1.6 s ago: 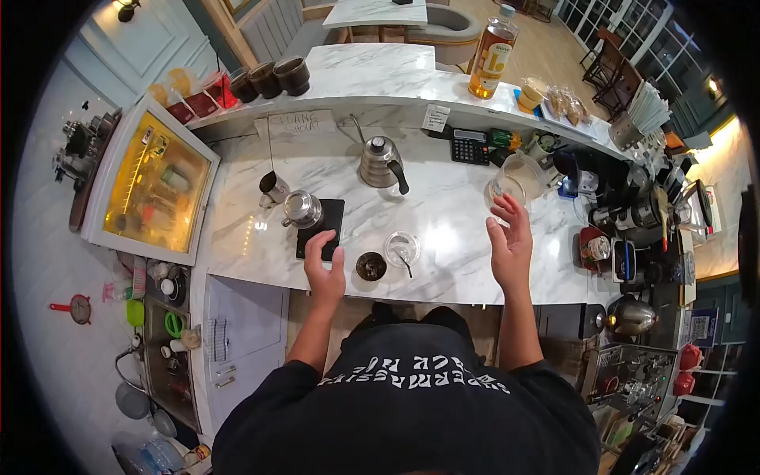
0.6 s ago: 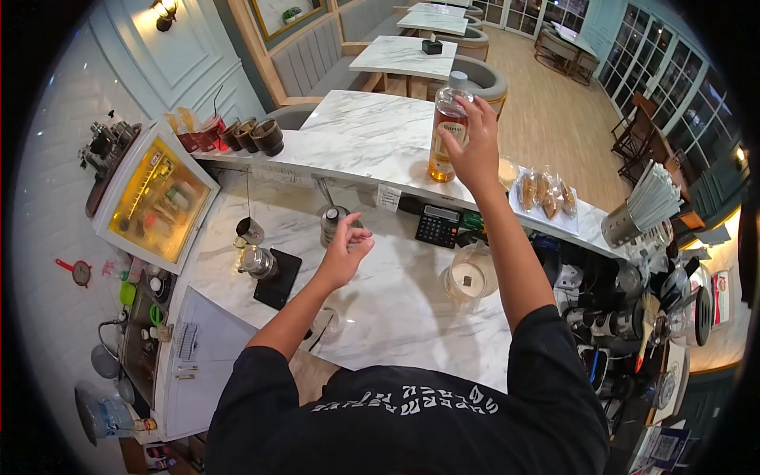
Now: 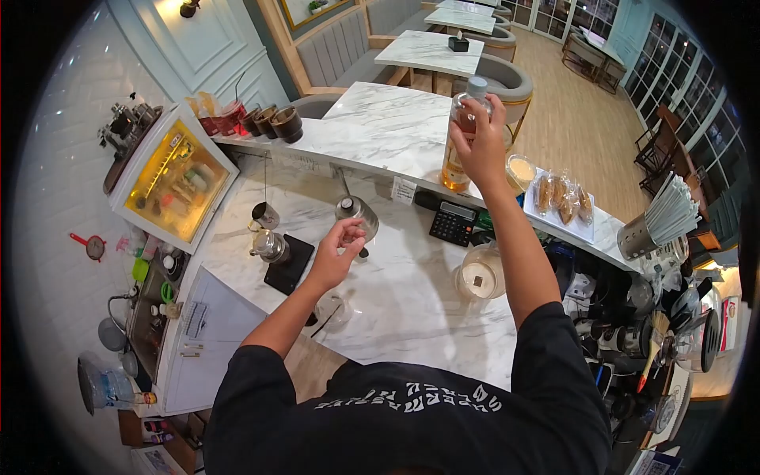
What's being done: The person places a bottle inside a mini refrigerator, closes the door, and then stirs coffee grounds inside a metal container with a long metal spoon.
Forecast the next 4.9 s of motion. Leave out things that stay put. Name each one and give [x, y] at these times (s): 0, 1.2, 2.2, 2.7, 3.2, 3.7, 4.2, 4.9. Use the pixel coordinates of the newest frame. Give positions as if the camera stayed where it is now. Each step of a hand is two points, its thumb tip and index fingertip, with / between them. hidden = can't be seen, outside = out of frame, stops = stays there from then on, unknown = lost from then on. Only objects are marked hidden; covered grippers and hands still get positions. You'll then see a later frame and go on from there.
amber syrup bottle with grey cap: [461, 140] [214, 286] [149, 285] [162, 258] [173, 240] [180, 236] [190, 234] [198, 247]
left hand: [361, 241]/[360, 222] [239, 316]/[246, 307] [173, 310]/[177, 304] [182, 281]/[187, 277] [162, 246]/[159, 243] [156, 231]/[152, 230] [165, 239]/[158, 238] [172, 252]/[175, 248]
right hand: [452, 126]/[463, 102] [183, 295]/[170, 261] [134, 292]/[125, 277] [148, 261]/[140, 249] [157, 242]/[150, 228] [163, 238]/[158, 224] [172, 235]/[168, 220] [181, 250]/[175, 235]

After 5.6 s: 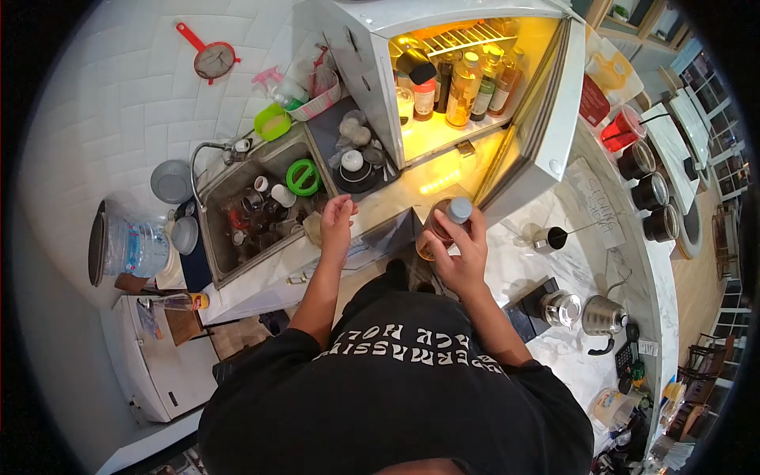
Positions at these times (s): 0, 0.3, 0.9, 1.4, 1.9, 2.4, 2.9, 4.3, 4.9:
amber syrup bottle with grey cap: [442, 229] [424, 180] [434, 112] [432, 88] [435, 87] [436, 93] [437, 93] [434, 101] hidden
mini fridge glass door: [534, 128] [534, 128] [534, 128] [534, 128] [534, 128] [534, 128] [534, 128] [518, 130] [477, 98]
left hand: [349, 200]/[351, 196] [337, 182]/[341, 179] [331, 175]/[336, 171] [322, 172]/[327, 170] [324, 170]/[328, 168] [322, 176]/[326, 174] [321, 180]/[325, 177] [359, 179]/[363, 176] [340, 179]/[342, 176]
right hand: [429, 236]/[437, 212] [417, 189]/[425, 165] [426, 117]/[436, 100] [424, 94]/[429, 83] [424, 106]/[449, 93] [424, 113]/[455, 100] [429, 118]/[456, 100] [450, 218]/[475, 206] [409, 174]/[429, 165]

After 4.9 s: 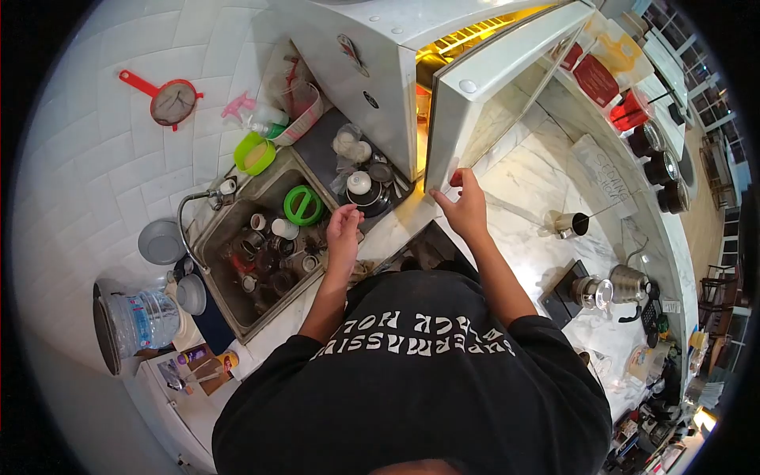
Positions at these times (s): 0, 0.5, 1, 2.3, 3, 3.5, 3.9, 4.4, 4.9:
small round metal lid: [602, 293] [602, 293] [602, 293] [602, 293] [602, 293] [602, 290] [611, 300] [547, 340] [535, 332]
left hand: [355, 211]/[355, 206] [348, 211]/[351, 204] [354, 214]/[356, 208] [515, 333]/[515, 327] [552, 294]/[552, 287] [553, 285]/[553, 279] [549, 284]/[549, 278] [533, 290]/[533, 284] [530, 294]/[528, 288]
right hand: [433, 193]/[453, 179] [418, 180]/[442, 168] [438, 195]/[453, 172] [539, 373]/[549, 363] [598, 328]/[618, 319] [592, 305]/[613, 279] [602, 313]/[625, 291] [539, 349]/[558, 336] [527, 343]/[543, 332]

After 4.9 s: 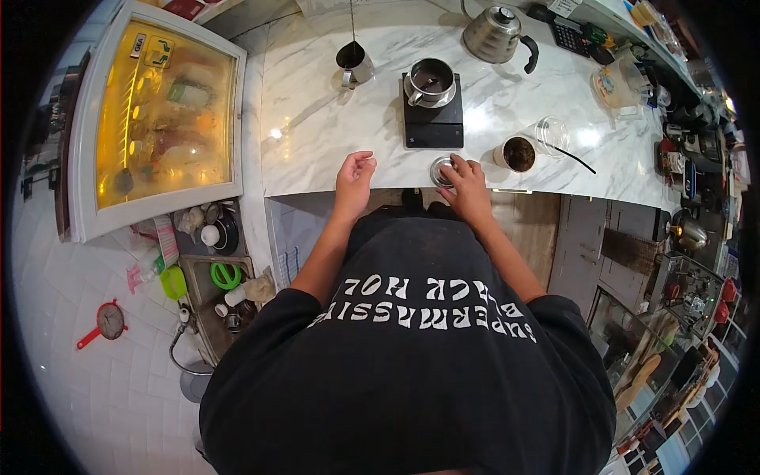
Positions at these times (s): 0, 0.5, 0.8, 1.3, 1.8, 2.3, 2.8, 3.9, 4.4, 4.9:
long metal bar spoon: [353, 20] [353, 20] [353, 20] [353, 20] [353, 20] [350, 12] [397, 8] [578, 169] [595, 192] [588, 189]
left hand: [373, 160]/[372, 154] [367, 151]/[366, 146] [360, 145]/[360, 140] [351, 126]/[348, 122] [352, 128]/[339, 118] [351, 127]/[336, 117] [352, 130]/[339, 121] [399, 164]/[387, 150] [513, 185]/[502, 135] [520, 172]/[502, 131]
right hand: [443, 191]/[443, 167] [445, 189]/[445, 169] [449, 179]/[452, 161] [445, 44]/[453, 27] [352, 2]/[368, 3] [338, 16]/[344, 25] outside/[392, 4] [620, 193]/[602, 177] [622, 206]/[606, 197] [612, 200]/[598, 193]

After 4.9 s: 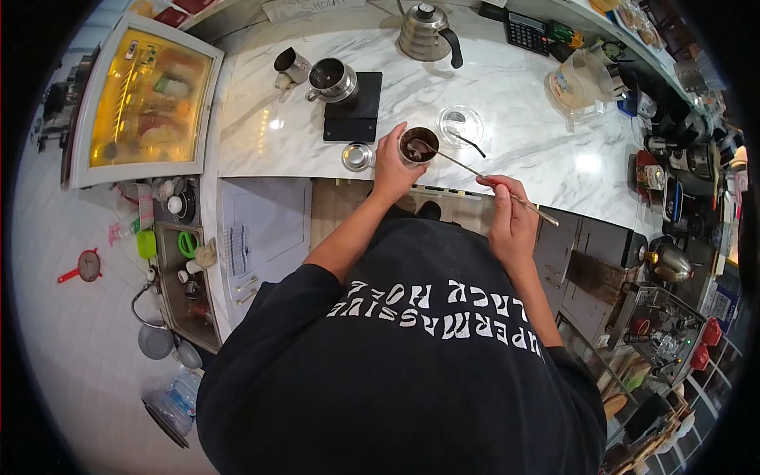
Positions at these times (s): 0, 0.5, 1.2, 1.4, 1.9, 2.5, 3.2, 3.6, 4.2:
long metal bar spoon: [481, 177] [482, 189] [492, 211] [486, 212] [479, 200] [457, 201] [429, 172] [375, 138] [367, 83]
paper cup of coffee grounds: [417, 147] [402, 160] [402, 175] [397, 178] [386, 183] [365, 180] [341, 183] [285, 147] [279, 110]
left hand: [427, 165]/[403, 123] [416, 174]/[388, 137] [414, 192]/[390, 147] [410, 192]/[381, 151] [401, 196]/[368, 157] [383, 192]/[345, 154] [365, 190]/[324, 157] [313, 161]/[277, 128] [300, 125]/[277, 103]
right hand: [502, 186]/[487, 179] [496, 192]/[482, 185] [501, 213]/[490, 205] [494, 214]/[482, 208] [500, 198]/[475, 196] [474, 202]/[456, 199] [452, 164]/[427, 169] [422, 128]/[400, 130] [392, 85]/[383, 82]

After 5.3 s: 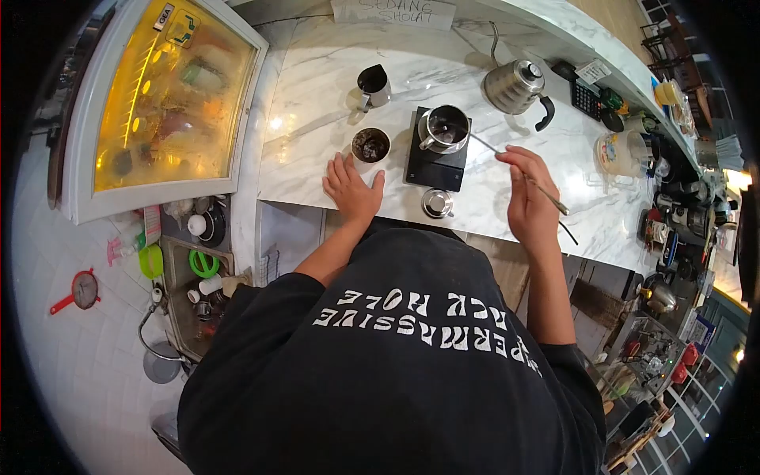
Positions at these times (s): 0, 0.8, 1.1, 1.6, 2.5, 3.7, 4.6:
long metal bar spoon: [505, 158] [509, 152] [509, 155] [511, 150] [510, 130] [525, 134] [217, 327]
metal coffee filter on glass cup: [445, 129] [445, 129] [445, 129] [445, 129] [443, 129] [446, 136] [240, 311]
left hand: [379, 174]/[347, 156] [385, 171]/[346, 158] [384, 172]/[347, 159] [385, 172]/[346, 157] [455, 157]/[408, 124] [464, 158]/[406, 116] [262, 313]/[215, 315]
right hand: [509, 166]/[503, 157] [513, 160]/[507, 151] [510, 158]/[503, 151] [514, 154]/[507, 147] [514, 129]/[505, 131] [533, 135]/[521, 134] [215, 325]/[217, 324]

